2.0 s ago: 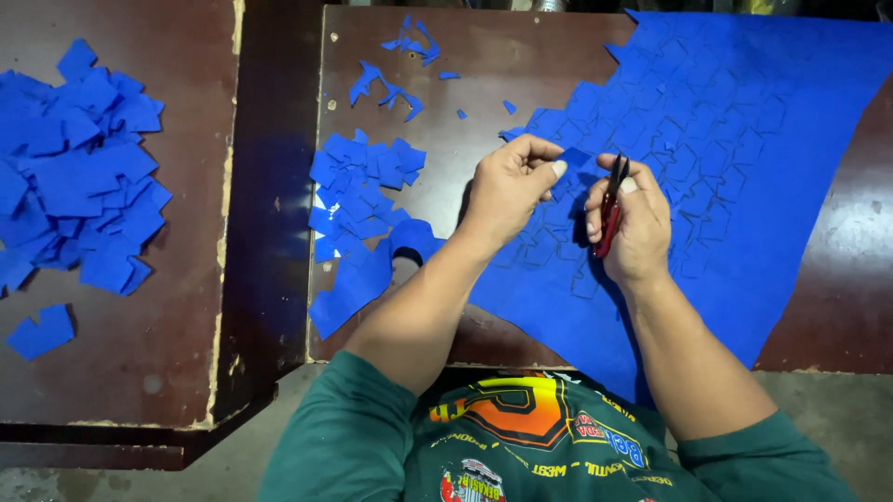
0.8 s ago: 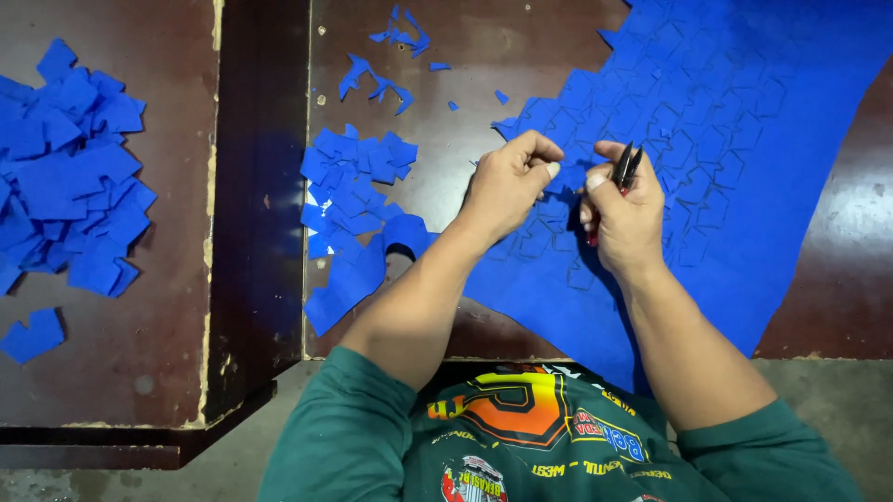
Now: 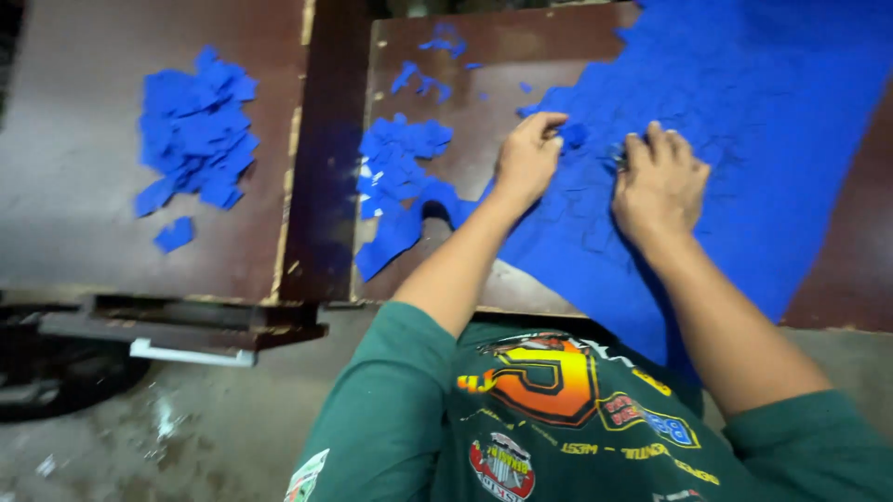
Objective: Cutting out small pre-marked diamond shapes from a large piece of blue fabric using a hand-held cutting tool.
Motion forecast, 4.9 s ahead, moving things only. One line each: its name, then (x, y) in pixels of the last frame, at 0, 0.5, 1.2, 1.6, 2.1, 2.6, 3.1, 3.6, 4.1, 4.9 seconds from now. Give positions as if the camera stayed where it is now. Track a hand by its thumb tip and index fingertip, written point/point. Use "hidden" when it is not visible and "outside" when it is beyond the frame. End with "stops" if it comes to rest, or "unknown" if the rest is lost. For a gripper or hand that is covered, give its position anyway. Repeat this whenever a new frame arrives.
large blue fabric sheet: (712, 146) (712, 146) (728, 156) (745, 156) (731, 146) (711, 120) (690, 114) (680, 108) stops
red and black thread snips: (617, 156) (619, 152) (661, 147) (654, 163) (669, 175) (673, 160) (669, 154) (670, 150) stops
small blue fabric cutout: (572, 135) (432, 133) hidden hidden hidden hidden hidden hidden hidden hidden
small pile of blue fabric cutouts: (398, 160) (398, 160) (398, 160) (398, 160) (398, 160) (398, 160) (398, 160) (381, 139) (368, 158) (388, 165)
left hand: (557, 139)/(566, 116) (419, 131)/(395, 99) (546, 217)/(544, 176) (550, 219)/(547, 179) (605, 209)/(604, 169) (526, 231)/(515, 170) (511, 228)/(503, 149) (461, 139)/(438, 103) (432, 159)/(406, 130) (430, 174)/(414, 145)
right hand: (622, 171)/(629, 141) (623, 168)/(631, 137) (658, 153)/(668, 122) (646, 174)/(664, 141) (674, 175)/(665, 151) (678, 165)/(676, 130) (676, 164)/(675, 124) (676, 158)/(674, 121) stops

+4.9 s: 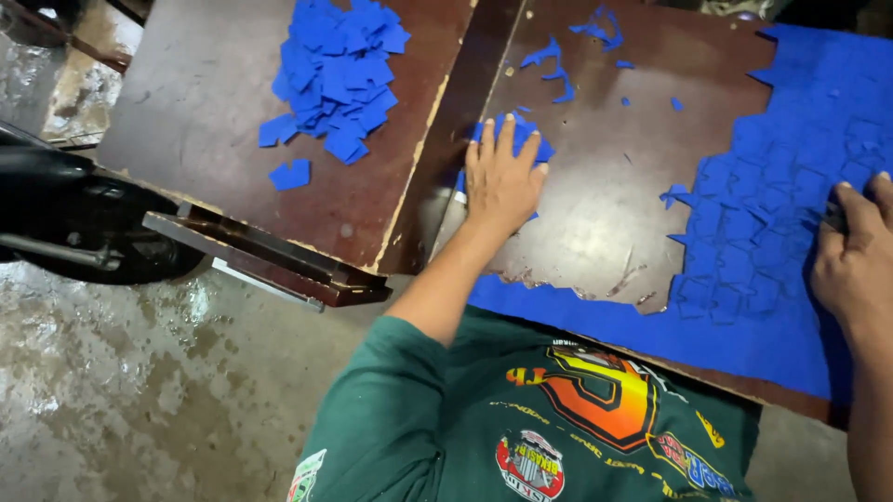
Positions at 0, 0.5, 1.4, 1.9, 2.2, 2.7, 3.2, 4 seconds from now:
large blue fabric sheet: (830, 174) (830, 174) (860, 212) (849, 195) (848, 182) outside outside outside
red and black thread snips: (829, 218) (832, 219) (865, 240) (876, 225) (880, 226) (849, 226) (870, 245) (875, 245)
left hand: (542, 170)/(535, 136) (541, 177)/(528, 142) (685, 267)/(705, 191) (662, 197)/(657, 154) (688, 173)/(689, 130) (771, 271)/(770, 207) (744, 257)/(746, 222) (791, 255)/(789, 199)
right hand: (834, 223)/(841, 188) (839, 219)/(844, 187) (865, 245)/outside (868, 233)/outside (872, 232)/outside (860, 227)/(892, 199) (874, 254)/outside (876, 256)/outside

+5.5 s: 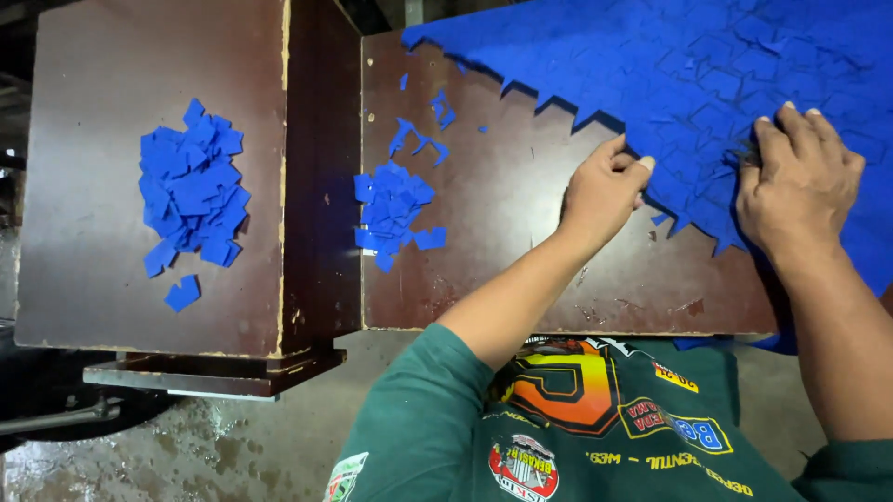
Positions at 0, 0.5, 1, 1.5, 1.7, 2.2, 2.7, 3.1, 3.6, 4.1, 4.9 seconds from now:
large blue fabric sheet: (746, 91) (769, 69) (777, 69) (755, 75) (762, 71) (761, 104) (744, 113) (737, 121) (746, 101) (750, 84) (750, 106)
red and black thread snips: (744, 155) (769, 148) (774, 149) (746, 160) (745, 153) (729, 161) (706, 172) (779, 181) (804, 187) (780, 132) (697, 289)
bunch of thin blue fabric scraps: (424, 132) (409, 109) (435, 36) (423, 13) outside (462, 52) stops
left hand: (645, 163)/(641, 135) (518, 120)/(446, 100) (479, 97)/(441, 76) (500, 45)/(438, 28) (434, 0)/outside (689, 218)/(646, 178) (669, 185)/(617, 191) (670, 197)/(631, 199) (678, 188)/(670, 194) (672, 192)/(659, 199) (678, 181)/(666, 193)
right hand: (753, 166)/(761, 121) (774, 151)/(794, 116) (776, 158)/(793, 118) (752, 169)/(762, 125) (754, 163)/(762, 121) (731, 176)/(750, 126) (711, 179)/(727, 135) (782, 176)/(784, 139) (797, 192)/(800, 185) (770, 140)/(795, 125) (701, 254)/(674, 240)

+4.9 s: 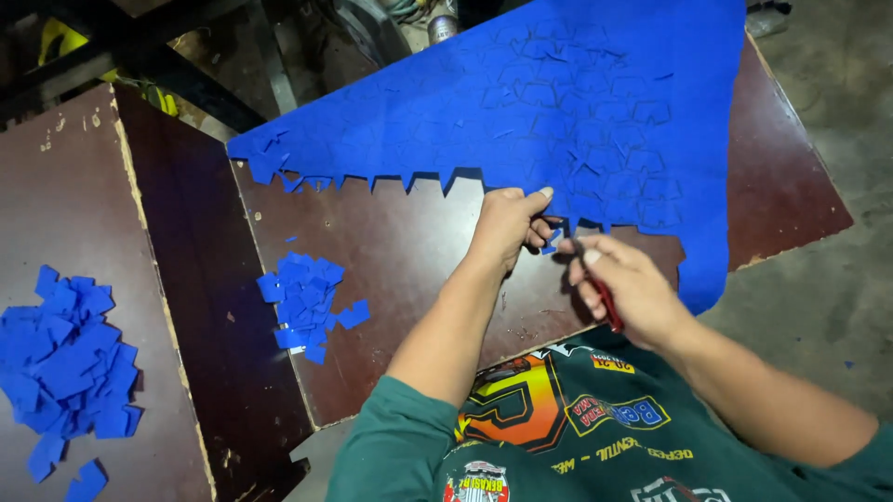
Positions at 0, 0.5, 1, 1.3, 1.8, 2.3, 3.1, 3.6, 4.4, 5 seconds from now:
red and black thread snips: (596, 283) (589, 270) (588, 273) (584, 267) (576, 246) (575, 242) (572, 230) (570, 220) (569, 217) (569, 212)
right hand: (587, 253)/(563, 247) (583, 237)/(562, 242) (582, 240)/(565, 248) (578, 232)/(562, 243) (573, 229)/(563, 250) (574, 229)/(562, 245) (570, 218)/(557, 237) stops

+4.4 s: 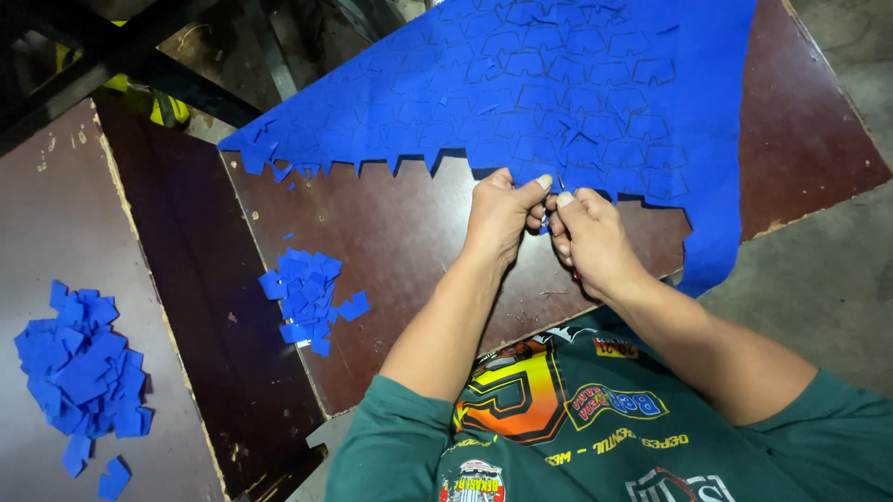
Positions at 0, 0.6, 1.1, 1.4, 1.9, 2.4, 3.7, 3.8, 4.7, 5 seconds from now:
large blue fabric sheet: (569, 92) (571, 93) (572, 91) (572, 92) (569, 93) (591, 102) (561, 153) stops
red and black thread snips: (564, 195) (563, 190) (562, 184) (560, 182) (568, 246) (627, 116) (509, 269) (508, 271) (498, 269) (489, 260)
left hand: (547, 182)/(537, 188) (549, 180)/(537, 186) (548, 176)/(538, 186) (546, 175)/(537, 186) (544, 177)/(535, 188) (534, 206)/(527, 213) (461, 221)/(460, 228) (461, 223)/(461, 229) (454, 226)/(457, 234) (455, 228)/(456, 236)
right hand: (560, 193)/(548, 214) (561, 190)/(554, 218) (561, 188)/(551, 218) (559, 184)/(550, 219) (562, 200)/(548, 229) (630, 125)/(615, 127) (486, 241)/(483, 258) (485, 244)/(482, 262) (478, 244)/(475, 261) (476, 244)/(475, 264)

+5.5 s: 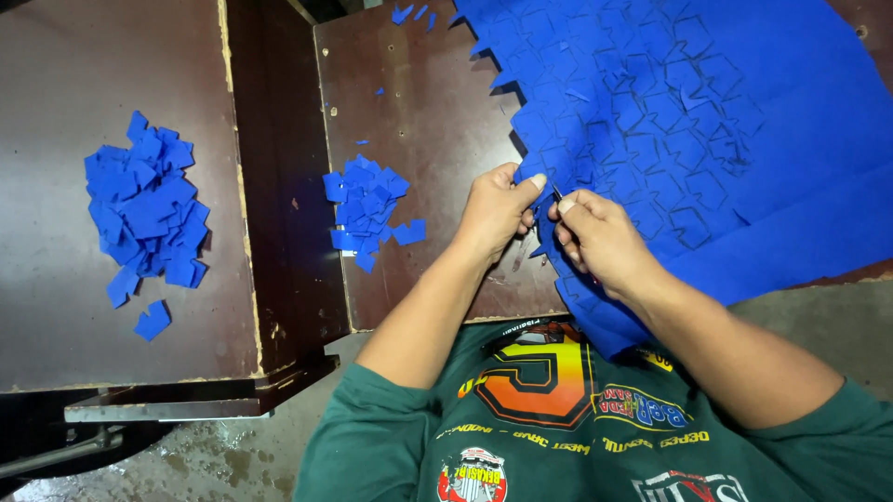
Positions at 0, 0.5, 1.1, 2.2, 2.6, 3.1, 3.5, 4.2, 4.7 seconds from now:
large blue fabric sheet: (681, 132) (680, 130) (674, 130) (671, 127) (672, 127) (668, 125) (667, 123) (667, 118) (668, 112)
red and black thread snips: (564, 206) (560, 198) (556, 190) (554, 181) (553, 181) (552, 179) (551, 177) (548, 173) (572, 180)
right hand: (563, 204)/(552, 218) (563, 202)/(550, 216) (558, 196)/(546, 208) (557, 192)/(545, 206) (554, 186)/(543, 207) (554, 189)/(543, 201) (553, 187)/(542, 200) (552, 182)/(541, 194) (579, 182)/(570, 196)

